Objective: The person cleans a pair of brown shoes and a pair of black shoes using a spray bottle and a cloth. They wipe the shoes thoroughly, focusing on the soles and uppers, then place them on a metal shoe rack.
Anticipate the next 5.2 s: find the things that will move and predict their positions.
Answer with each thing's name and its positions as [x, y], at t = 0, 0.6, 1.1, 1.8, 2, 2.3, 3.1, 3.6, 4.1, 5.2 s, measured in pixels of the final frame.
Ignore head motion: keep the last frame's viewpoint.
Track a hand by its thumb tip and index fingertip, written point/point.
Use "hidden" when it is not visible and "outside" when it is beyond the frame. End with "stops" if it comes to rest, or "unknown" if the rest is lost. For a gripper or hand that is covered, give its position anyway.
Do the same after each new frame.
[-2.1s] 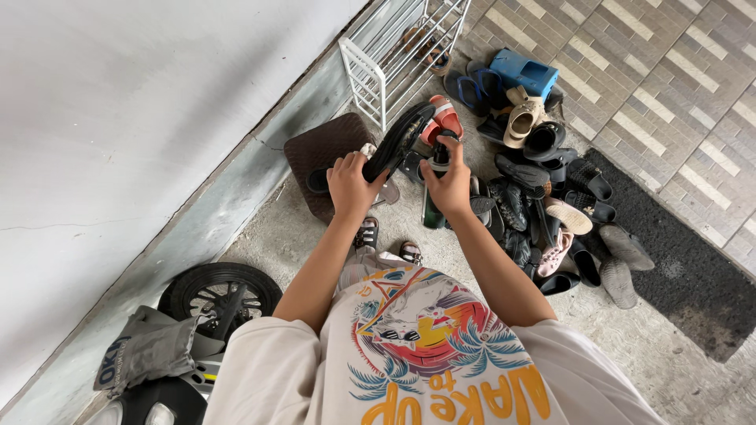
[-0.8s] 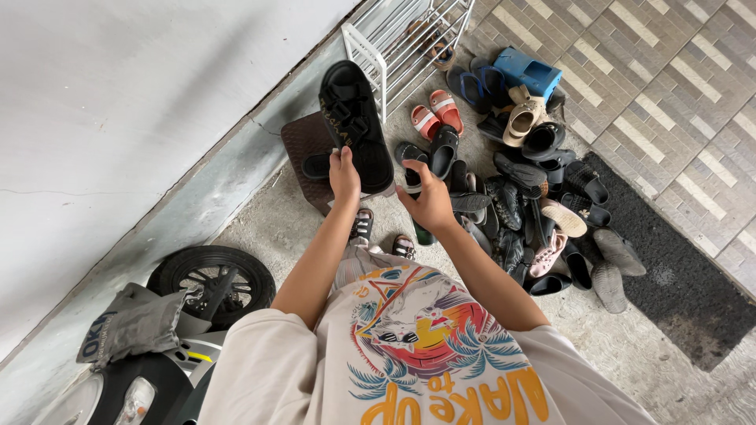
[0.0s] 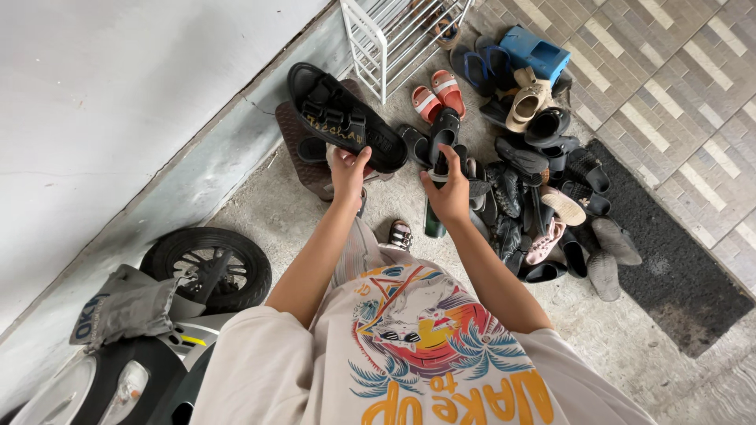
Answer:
black buckled sandal with gold lettering: [346, 118] [359, 99] [352, 83] [324, 70] [313, 62] [304, 64] [329, 59] [378, 42] [398, 43] [403, 68]
green spray bottle: [436, 201] [412, 164] [395, 131] [382, 85] [367, 70] [357, 78] [345, 60] [334, 43] stops
beige cleaning cloth: [375, 162] [375, 162] [375, 162] [375, 162] [375, 162] [375, 162] [390, 143] [406, 74] [385, 116] [432, 73]
left hand: [368, 149]/[356, 146] [361, 135]/[341, 126] [346, 121]/[330, 103] [305, 83]/[296, 78] [295, 76]/[287, 74] [288, 81]/[283, 81] [304, 76]/[296, 74] [355, 77]/[353, 54] [369, 81]/[364, 56] [393, 92]/[384, 71]
right hand: [422, 174]/[441, 147] [393, 133]/[411, 102] [383, 95]/[403, 68] [372, 73]/[393, 34] [358, 72]/[363, 38] [352, 80]/[351, 47] [397, 112]/[403, 95] [405, 50]/[421, 15] [391, 64]/[394, 43] [430, 47]/[440, 31]

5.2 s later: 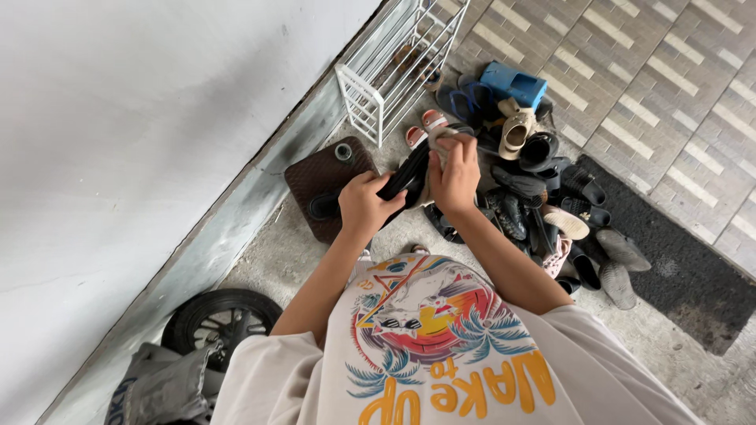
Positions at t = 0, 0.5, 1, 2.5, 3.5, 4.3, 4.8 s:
black buckled sandal with gold lettering: [410, 172] [398, 171] [407, 166] [405, 176] [414, 172] [429, 178] [428, 171]
beige cleaning cloth: [435, 165] [410, 183] [410, 182] [448, 197] [436, 187] [468, 206] [470, 211]
left hand: [403, 194]/[392, 176] [384, 194]/[374, 178] [390, 201]/[382, 178] [391, 197]/[383, 178] [400, 194]/[390, 176] [404, 218]/[397, 165] [400, 213]/[387, 140]
right hand: [433, 154]/[441, 142] [411, 189]/[407, 185] [401, 200]/[395, 192] [437, 159]/[437, 152] [436, 176]/[439, 161] [468, 179]/[480, 155] [480, 170]/[494, 159]

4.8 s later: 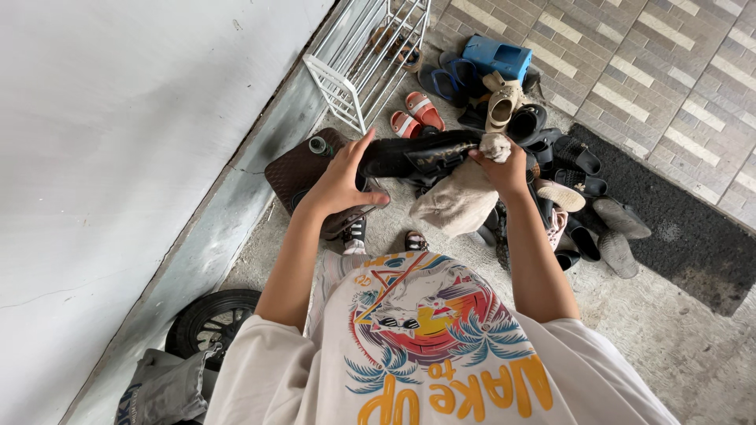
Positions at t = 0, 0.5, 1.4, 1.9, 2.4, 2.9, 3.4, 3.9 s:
black buckled sandal with gold lettering: [416, 157] [411, 166] [402, 163] [404, 168] [390, 155] [378, 173] [363, 151] [379, 161]
beige cleaning cloth: [461, 195] [461, 163] [440, 157] [439, 183] [418, 165] [410, 135] [386, 188] [404, 160]
left hand: [389, 202]/[371, 127] [404, 179]/[381, 162] [393, 172]/[375, 163] [390, 172]/[379, 169] [375, 157]/[368, 158] [368, 170]/[355, 167] [345, 160]/[346, 165] [363, 167]/[365, 173]
right hand: [470, 152]/[484, 139] [466, 128]/[486, 109] [447, 120]/[453, 107] [462, 126]/[458, 122] [426, 158]/[428, 141] [416, 158]/[404, 125] [389, 204]/[373, 178] [410, 182]/[394, 153]

